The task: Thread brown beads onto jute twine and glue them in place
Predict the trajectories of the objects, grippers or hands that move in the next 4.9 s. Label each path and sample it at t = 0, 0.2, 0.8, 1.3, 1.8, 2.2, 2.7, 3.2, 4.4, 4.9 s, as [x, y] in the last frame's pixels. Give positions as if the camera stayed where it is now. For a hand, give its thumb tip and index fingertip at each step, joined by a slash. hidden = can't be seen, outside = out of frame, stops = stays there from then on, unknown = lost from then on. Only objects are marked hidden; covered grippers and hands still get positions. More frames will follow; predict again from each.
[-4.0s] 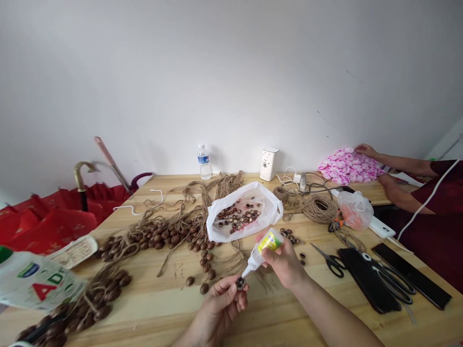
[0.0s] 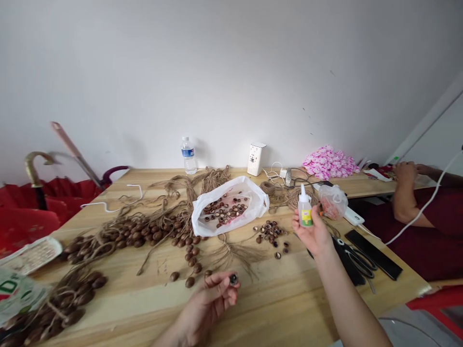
white glue bottle with yellow label: [305, 210] [304, 228] [300, 236] stops
brown bead shell half: [234, 279] [242, 296] [241, 296] [241, 296] [240, 293] [241, 293] [239, 288] [232, 273] [221, 261] [221, 262]
left hand: [230, 280]/[233, 275] [242, 293]/[243, 293] [242, 293]/[242, 295] [243, 295]/[245, 296] [242, 292]/[243, 294] [242, 293]/[243, 294] [239, 287]/[242, 286] [229, 275]/[232, 269] [216, 265]/[221, 258] [219, 265]/[223, 258]
right hand: [314, 204]/[302, 207] [304, 228]/[304, 221] [304, 243]/[305, 236] [243, 260]/[237, 261] [241, 258]/[239, 262] [244, 262]/[239, 266] [240, 268]/[237, 272] [239, 287]/[235, 275] [235, 276]/[230, 276] [237, 265]/[233, 269]

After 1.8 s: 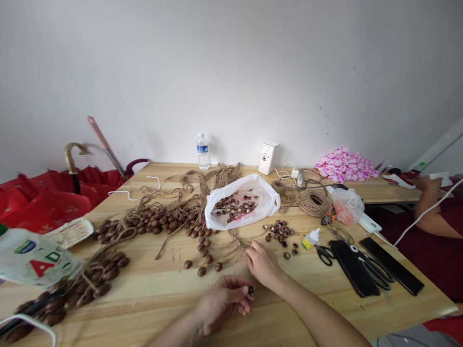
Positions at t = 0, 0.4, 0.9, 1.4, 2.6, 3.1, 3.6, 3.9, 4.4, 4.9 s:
brown bead shell half: [250, 289] [251, 289] [250, 284] [242, 268] [232, 256] [233, 257] [238, 264] stops
left hand: [252, 288]/[253, 290] [252, 289]/[253, 291] [249, 283]/[252, 282] [240, 270]/[243, 264] [228, 259]/[233, 253] [230, 259]/[234, 253] [239, 264]/[240, 260] [240, 266]/[241, 261] stops
right hand: [251, 255]/[248, 259] [254, 260]/[249, 263] [250, 265]/[246, 268] [248, 283]/[244, 271] [245, 272]/[240, 271] [246, 261]/[243, 265] [246, 261]/[244, 266] [245, 263]/[243, 268] [245, 265]/[245, 263] [246, 265]/[246, 267]

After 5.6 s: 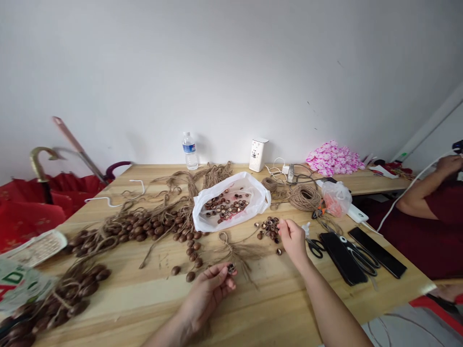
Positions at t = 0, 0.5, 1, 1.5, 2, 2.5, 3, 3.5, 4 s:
brown shell half with pale inside: hidden hidden hidden hidden hidden [267, 237] [250, 248] hidden hidden
right hand: [280, 221]/[278, 229] [289, 239]/[280, 237] [292, 242]/[282, 241] [279, 239]/[273, 236] [263, 239]/[260, 240] [270, 239]/[262, 236] [252, 249]/[246, 244] [277, 230]/[268, 226] [279, 233]/[268, 230]

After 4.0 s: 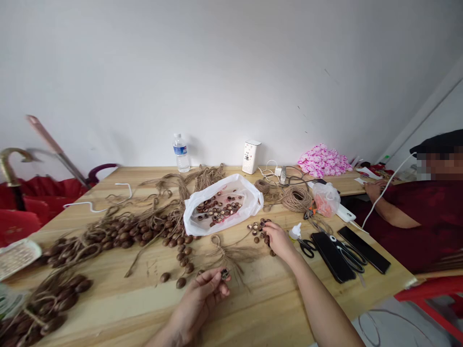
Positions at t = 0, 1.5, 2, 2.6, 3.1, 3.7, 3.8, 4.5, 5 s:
brown bead shell half: hidden [251, 242] [261, 230] hidden hidden hidden hidden hidden hidden
brown bead shell half: hidden hidden hidden [259, 231] [251, 248] [233, 273] [233, 274] [229, 275] [229, 275]
right hand: [271, 234]/[260, 231] [253, 244]/[247, 238] [264, 233]/[258, 228] [262, 234]/[256, 228] [250, 252]/[249, 247] [232, 280]/[230, 272] [230, 282]/[229, 275] [231, 279]/[229, 277] [231, 281]/[225, 280]

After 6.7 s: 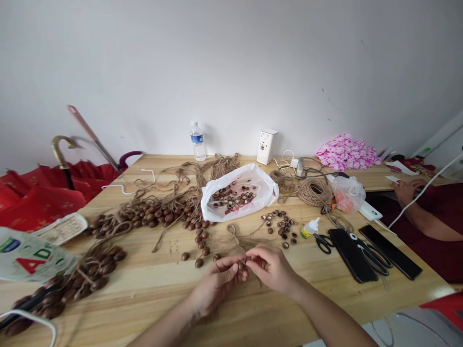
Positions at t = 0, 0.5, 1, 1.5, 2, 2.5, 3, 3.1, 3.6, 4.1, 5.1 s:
left hand: [240, 268]/[246, 259] [243, 272]/[247, 263] [241, 269]/[244, 261] [242, 271]/[244, 261] [243, 272]/[246, 261] [244, 272]/[246, 263] [244, 270]/[249, 263] [244, 271]/[248, 262] [245, 274]/[246, 264] [244, 271]/[248, 269] [242, 271]/[244, 261]
right hand: [249, 262]/[245, 259] [250, 264]/[243, 264] [250, 266]/[247, 269] [251, 267]/[249, 271] [252, 268]/[250, 273] [251, 270]/[250, 274] [250, 268]/[249, 273] [250, 267]/[250, 271] [250, 267]/[250, 271] [249, 261]/[249, 271] [247, 268]/[246, 269]

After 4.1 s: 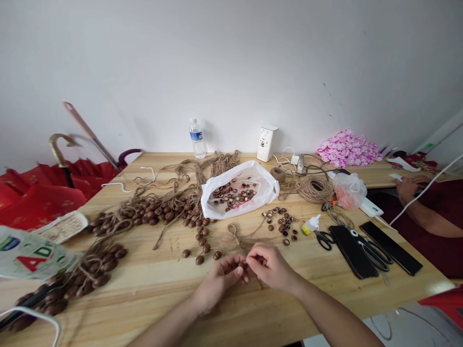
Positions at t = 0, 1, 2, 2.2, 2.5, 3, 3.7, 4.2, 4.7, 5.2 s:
left hand: [245, 268]/[249, 266] [243, 268]/[245, 258] [245, 267]/[251, 261] [245, 266]/[251, 265] [245, 267]/[252, 267] [247, 268]/[252, 261] [244, 266]/[245, 261] [245, 264]/[245, 256] stops
right hand: [249, 258]/[250, 268] [248, 265]/[246, 266] [250, 262]/[246, 264] [249, 263]/[247, 266] [250, 264]/[248, 269] [249, 262]/[252, 268] [247, 252]/[245, 256] [250, 249]/[247, 256] [252, 252]/[252, 267] [254, 246]/[260, 261]

